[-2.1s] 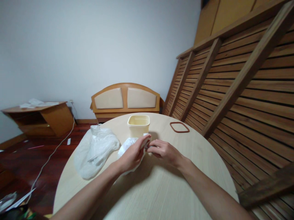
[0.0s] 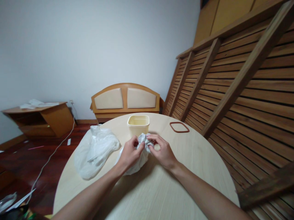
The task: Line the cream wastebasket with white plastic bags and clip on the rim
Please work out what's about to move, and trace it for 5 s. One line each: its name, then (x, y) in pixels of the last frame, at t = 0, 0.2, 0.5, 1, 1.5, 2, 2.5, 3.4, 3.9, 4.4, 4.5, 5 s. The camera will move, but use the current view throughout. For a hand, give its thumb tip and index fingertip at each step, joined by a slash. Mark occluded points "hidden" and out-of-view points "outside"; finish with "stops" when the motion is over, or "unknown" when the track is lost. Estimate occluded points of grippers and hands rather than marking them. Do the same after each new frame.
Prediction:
filled white plastic bag: (138, 157) (138, 157) (138, 158) (136, 160) (137, 158) (137, 160) (140, 157) (139, 159) (140, 159) (141, 159) (145, 158) (151, 162)
left hand: (144, 142)/(141, 145) (145, 144)/(143, 136) (145, 144)/(146, 140) (148, 148)/(149, 142) (146, 145)/(144, 138) (144, 146)/(144, 139) (145, 143)/(144, 137) (146, 146)/(147, 146) (146, 142)/(145, 144) (147, 145)/(146, 139) (149, 151)/(146, 139) (149, 159)/(149, 142)
right hand: (150, 146)/(146, 139) (151, 144)/(145, 140) (150, 145)/(145, 143) (150, 147)/(145, 144) (150, 143)/(145, 141) (147, 144)/(147, 143) (150, 145)/(151, 139) (147, 144)/(147, 140) (149, 143)/(148, 139) (152, 143)/(150, 139) (158, 140)/(154, 136) (155, 170)/(146, 142)

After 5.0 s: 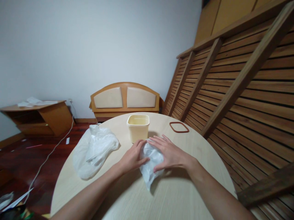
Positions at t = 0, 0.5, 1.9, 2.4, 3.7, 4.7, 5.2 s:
filled white plastic bag: (151, 163) (155, 157) (159, 153) (171, 149) (195, 142) stops
empty white plastic bag: (94, 151) (94, 151) (94, 151) (94, 151) (94, 151) (91, 149) (114, 153)
left hand: (149, 159)/(149, 142) (153, 169)/(153, 143) (153, 163)/(154, 150) (151, 162)/(152, 149) (134, 141)/(126, 131) (123, 142)/(122, 135) (138, 151)/(138, 144)
right hand: (155, 171)/(147, 142) (160, 165)/(151, 140) (156, 168)/(150, 142) (164, 152)/(161, 137) (150, 145)/(152, 133) (153, 143)/(156, 134) (149, 150)/(149, 146)

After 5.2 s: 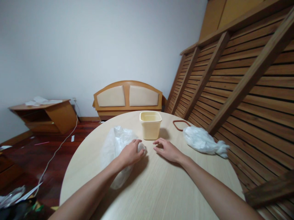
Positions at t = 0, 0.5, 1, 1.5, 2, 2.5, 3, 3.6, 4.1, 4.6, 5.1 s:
empty white plastic bag: (119, 150) (135, 163) (146, 164) (146, 166) (147, 167) (149, 163) (149, 160) (145, 162) (146, 162) (148, 172) (151, 167)
left hand: (143, 149)/(142, 142) (136, 150)/(143, 148) (140, 165)/(146, 155) (140, 165)/(145, 160) (144, 150)/(144, 151) (139, 142)/(139, 137) (130, 134)/(129, 134) (125, 129)/(128, 131) (135, 133)/(135, 125) (154, 162)/(155, 136) (151, 159)/(143, 130)
right hand: (154, 148)/(153, 144) (155, 152)/(153, 152) (160, 151)/(157, 148) (153, 176)/(149, 162) (152, 160)/(152, 155) (163, 133)/(162, 132) (171, 129)/(170, 129) (162, 175)/(151, 152) (161, 159)/(158, 159) (154, 152)/(150, 143) (168, 130)/(166, 129)

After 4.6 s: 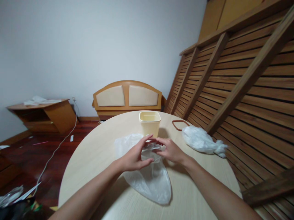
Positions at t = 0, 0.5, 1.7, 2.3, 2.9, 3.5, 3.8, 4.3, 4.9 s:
empty white plastic bag: (147, 171) (150, 165) (148, 167) (154, 160) (153, 155) (158, 140) (162, 138) (174, 109) (164, 105)
left hand: (153, 161)/(154, 136) (150, 159)/(142, 129) (131, 137)/(134, 135) (148, 157)/(152, 154) (139, 175)/(142, 158) (139, 146)/(141, 145) (148, 148)/(148, 143) (143, 120)/(143, 116) (143, 121)/(143, 121)
right hand: (153, 151)/(149, 143) (167, 129)/(165, 129) (161, 162)/(156, 138) (162, 152)/(161, 133) (169, 165)/(161, 144) (168, 140)/(164, 135) (170, 127)/(171, 127) (189, 92)/(192, 95) (173, 88)/(175, 91)

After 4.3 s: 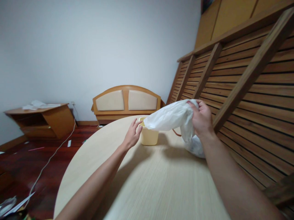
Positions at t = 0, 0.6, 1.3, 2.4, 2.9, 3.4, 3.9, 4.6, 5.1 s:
empty white plastic bag: (173, 117) (163, 112) (155, 114) (157, 119) (156, 126) (161, 125) (165, 126) (164, 118) (158, 133)
cream wastebasket: (149, 134) (150, 134) (154, 137) (155, 137) (155, 139) stops
left hand: (142, 127)/(143, 123) (143, 127)/(143, 127) (146, 129)/(144, 128) (148, 130)/(150, 129) (151, 133)/(150, 133) (151, 131)/(155, 128) (148, 127)/(150, 129) (147, 119)/(151, 118) (145, 121)/(142, 123)
right hand: (186, 101)/(190, 103) (171, 96)/(173, 98) (153, 99)/(154, 103) (155, 107)/(157, 107) (151, 123)/(152, 122) (157, 117)/(155, 113) (172, 117)/(172, 117) (155, 127)/(150, 125) (160, 119)/(158, 120)

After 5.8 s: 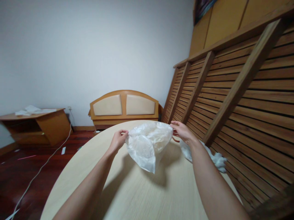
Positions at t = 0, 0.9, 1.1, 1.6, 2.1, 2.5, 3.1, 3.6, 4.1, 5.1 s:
empty white plastic bag: (149, 143) (150, 145) (149, 145) (149, 145) (151, 147) (148, 147) (152, 158) stops
cream wastebasket: (150, 149) (150, 149) (150, 149) (150, 149) (150, 149) (150, 149) (150, 156) stops
left hand: (132, 131)/(129, 134) (134, 134)/(134, 133) (134, 137)/(135, 134) (136, 137)/(135, 137) (131, 142)/(131, 140) (138, 134)/(136, 127) (138, 132)/(138, 138) (140, 140)/(139, 137) stops
right hand: (170, 125)/(169, 123) (164, 129)/(164, 130) (162, 134)/(161, 131) (160, 134)/(162, 136) (169, 134)/(169, 135) (158, 128)/(155, 130) (157, 133)/(157, 139) (159, 133)/(157, 133) (158, 133)/(158, 136) (164, 139)/(163, 138)

